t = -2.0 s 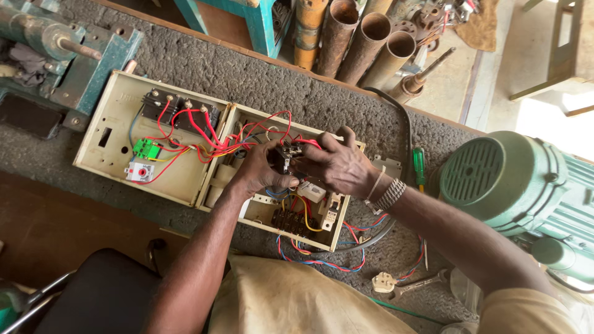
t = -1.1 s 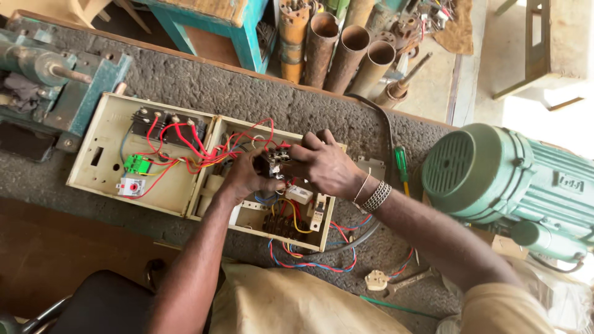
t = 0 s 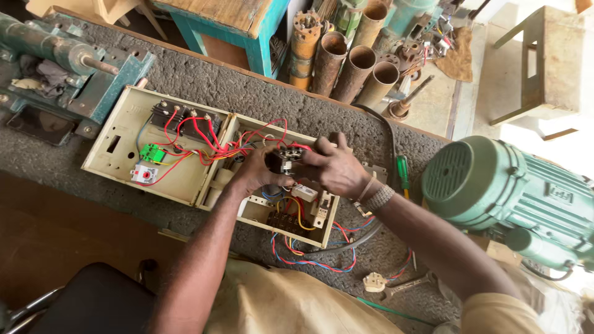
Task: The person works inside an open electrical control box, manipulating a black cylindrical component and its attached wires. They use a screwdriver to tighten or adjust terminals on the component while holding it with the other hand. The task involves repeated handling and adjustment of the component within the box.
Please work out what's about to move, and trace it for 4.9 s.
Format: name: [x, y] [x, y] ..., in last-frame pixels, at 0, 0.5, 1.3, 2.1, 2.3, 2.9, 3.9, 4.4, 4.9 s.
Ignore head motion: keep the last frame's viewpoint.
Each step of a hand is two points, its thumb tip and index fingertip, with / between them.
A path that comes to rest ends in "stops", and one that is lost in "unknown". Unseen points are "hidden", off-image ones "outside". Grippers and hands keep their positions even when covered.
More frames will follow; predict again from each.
black contactor with red wires: [284, 161] [278, 161] [277, 163] [277, 164] [276, 165] [277, 164] [293, 164] [301, 163] [293, 157]
small dark sandpaper piece: hidden hidden hidden hidden hidden hidden [333, 176] [336, 194] [355, 220]
left hand: [289, 185]/[288, 158] [287, 186]/[287, 159] [286, 189]/[288, 157] [285, 189]/[285, 157] [286, 188]/[288, 157] [288, 188]/[288, 157] [297, 188]/[286, 156] [309, 183]/[289, 157] [297, 176]/[294, 150]
right hand: [313, 179]/[294, 171] [306, 179]/[288, 172] [302, 181]/[284, 172] [307, 178]/[290, 174] [297, 181]/[286, 175] [307, 176]/[286, 174] [331, 181]/[329, 177] [334, 199]/[334, 194] [360, 229]/[365, 226]

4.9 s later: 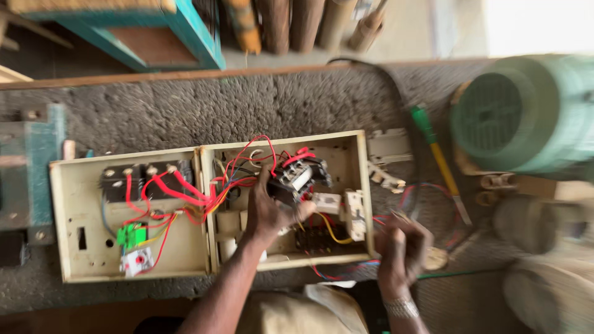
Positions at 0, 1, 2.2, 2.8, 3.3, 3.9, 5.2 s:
black contactor with red wires: [297, 179] [293, 191] [293, 195] [295, 198] [294, 193] [288, 198] [295, 196]
small dark sandpaper piece: [392, 223] hidden hidden hidden hidden hidden [340, 202]
left hand: [313, 205]/[292, 166] [309, 210]/[288, 178] [306, 219]/[297, 190] [306, 223]/[298, 191] [302, 222]/[298, 193] stops
right hand: [401, 232]/[405, 226] [380, 268]/[385, 264] [307, 208]/[312, 198] [301, 214]/[301, 198] [299, 214]/[299, 200] [298, 223]/[298, 194] [339, 221]/[339, 205]

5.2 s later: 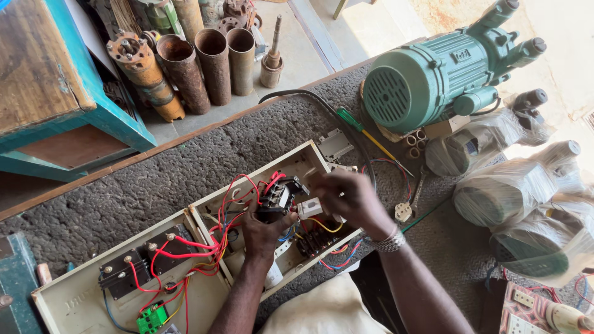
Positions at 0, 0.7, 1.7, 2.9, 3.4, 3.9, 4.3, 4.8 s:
small dark sandpaper piece: [317, 181] hidden hidden [375, 159] stops
right hand: [324, 195]/[317, 184] [365, 160]/[365, 154] [364, 160]/[363, 147] [305, 202]/[307, 197] [296, 199]/[295, 193] [296, 197]/[295, 192] [294, 195]/[294, 193] [295, 202]/[292, 198]

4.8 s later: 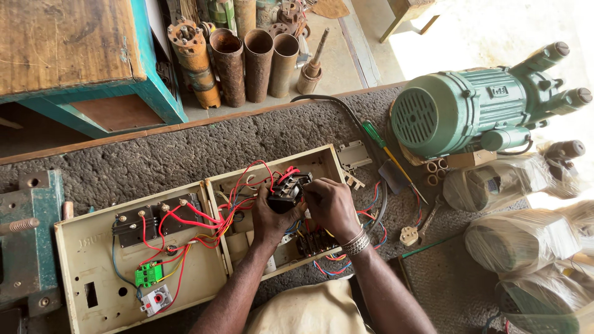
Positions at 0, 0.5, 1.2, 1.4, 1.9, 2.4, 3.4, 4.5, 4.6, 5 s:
green-handled yellow screwdriver: [393, 159] [393, 159] [393, 159] [393, 159] [393, 159] [393, 159] [393, 159] [393, 159] [395, 159] [431, 143]
left hand: [307, 205]/[284, 189] [304, 205]/[284, 188] [305, 211]/[284, 187] [301, 217]/[284, 186] [307, 221]/[284, 184] [308, 219]/[285, 182] [300, 200]/[267, 193] [306, 205]/[281, 189] [305, 206]/[280, 188] [305, 214]/[280, 190]
right hand: [306, 193]/[305, 189] [305, 193]/[303, 188] [310, 192]/[308, 185] [309, 194]/[308, 190] [306, 203]/[305, 195] [307, 202]/[306, 198] [402, 168]/[403, 169] [405, 187]/[405, 170] [410, 187]/[409, 171] [438, 172]/[428, 172]

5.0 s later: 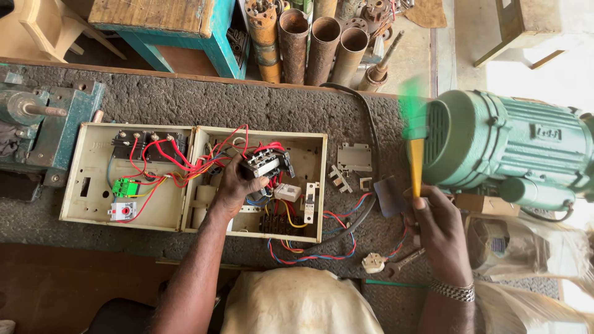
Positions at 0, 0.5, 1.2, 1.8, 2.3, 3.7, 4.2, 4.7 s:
green-handled yellow screwdriver: [416, 160] [342, 174] [332, 177] [332, 182] [328, 182] [335, 178] stops
right hand: [415, 196]/[409, 194] [298, 176]/[301, 171] [286, 177]/[292, 177] stops

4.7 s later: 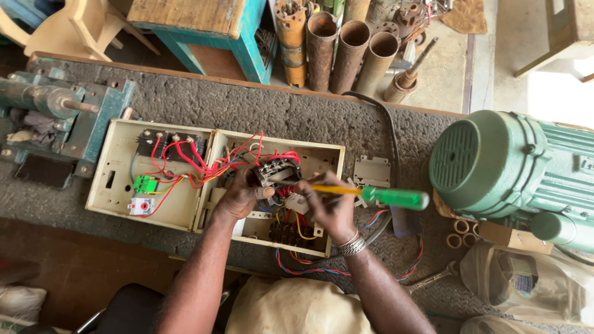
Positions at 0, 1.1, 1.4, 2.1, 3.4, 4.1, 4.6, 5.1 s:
left hand: [270, 193]/[279, 160] [273, 176]/[274, 166] [260, 168]/[271, 165] [264, 164]/[273, 163] stops

